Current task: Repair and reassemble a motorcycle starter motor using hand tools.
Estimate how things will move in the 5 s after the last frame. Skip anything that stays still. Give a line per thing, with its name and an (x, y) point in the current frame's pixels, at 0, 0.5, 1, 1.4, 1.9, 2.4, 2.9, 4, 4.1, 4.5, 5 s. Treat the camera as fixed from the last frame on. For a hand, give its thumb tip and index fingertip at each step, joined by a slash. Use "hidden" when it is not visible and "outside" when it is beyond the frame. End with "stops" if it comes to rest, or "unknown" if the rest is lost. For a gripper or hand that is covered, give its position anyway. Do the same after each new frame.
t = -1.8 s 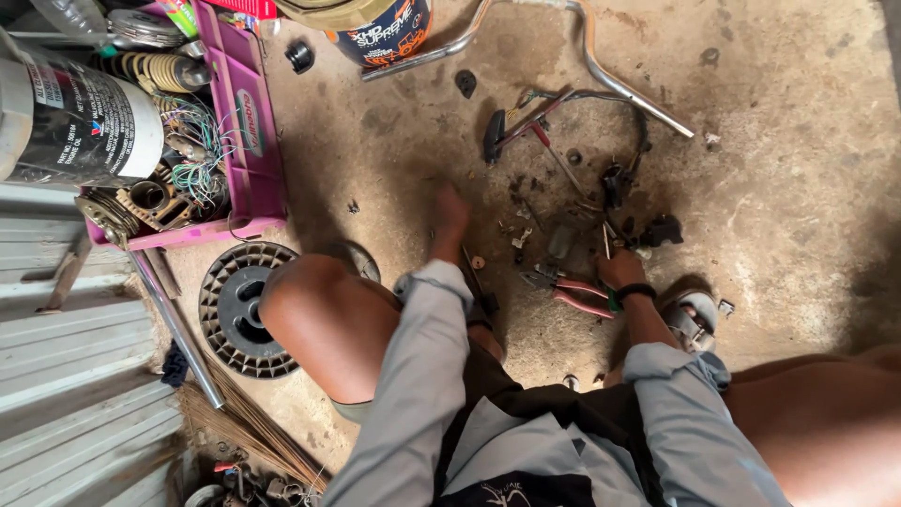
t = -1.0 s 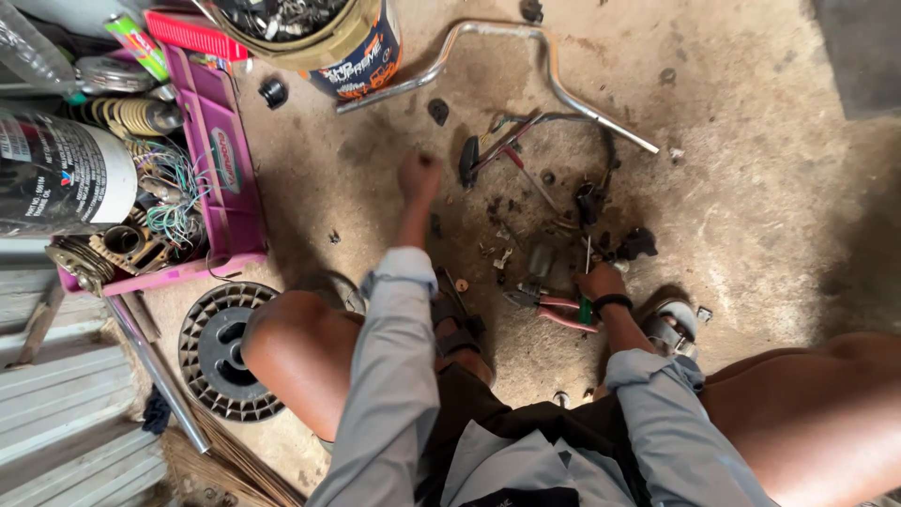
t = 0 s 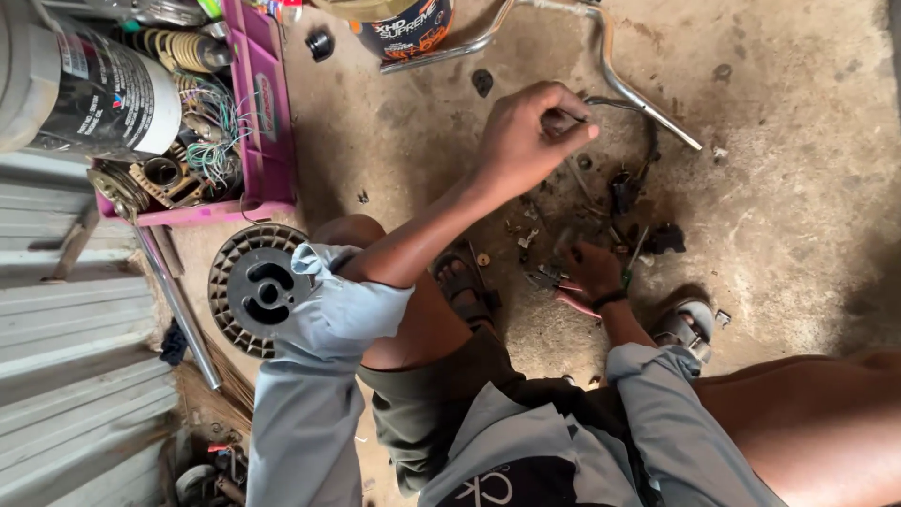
small metal screw: (590, 120) (600, 135) (606, 130) (630, 108) (636, 107) (627, 127) (563, 52) (539, 70) (537, 65) (537, 59) (548, 67)
thin copper wire: hidden hidden hidden (718, 76) (733, 92) hidden hidden hidden hidden hidden hidden
left hand: (590, 129)/(580, 122) (602, 147)/(590, 132) (607, 144)/(604, 128) (629, 120)/(633, 98) (635, 116)/(634, 96) (628, 134)/(624, 115) (560, 72)/(562, 49) (555, 79)/(530, 78) (553, 78)/(535, 66) (544, 72)/(544, 43) (558, 80)/(538, 79)
right hand: (561, 250)/(575, 257) (519, 265)/(523, 257) (568, 217)/(565, 216) (695, 167)/(681, 155) (695, 189)/(678, 182) (545, 246)/(548, 233) (533, 241)/(546, 222) (531, 297)/(539, 309) (533, 299)/(542, 312) (536, 301)/(544, 309) (537, 301)/(541, 304)

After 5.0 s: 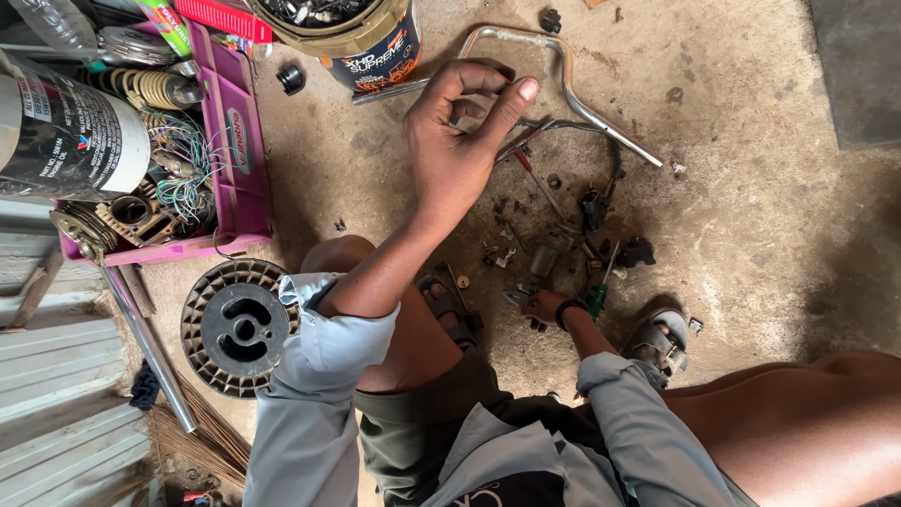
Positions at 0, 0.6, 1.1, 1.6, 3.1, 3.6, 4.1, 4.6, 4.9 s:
small metal nut: hidden hidden hidden hidden hidden (582, 183) (581, 241) (583, 258) (583, 258)
left hand: (525, 93)/(507, 94) (533, 102)/(529, 84) (538, 206)/(546, 210) (537, 209)/(546, 206) (530, 244)/(536, 197) (530, 252)/(533, 202) stops
right hand: (520, 310)/(524, 314) (518, 310)/(524, 315) (520, 310)/(526, 315) (540, 206)/(530, 202) (535, 223)/(526, 219) (580, 181)/(586, 172) (549, 240)/(585, 233) (550, 265)/(599, 258) (550, 264)/(598, 256)

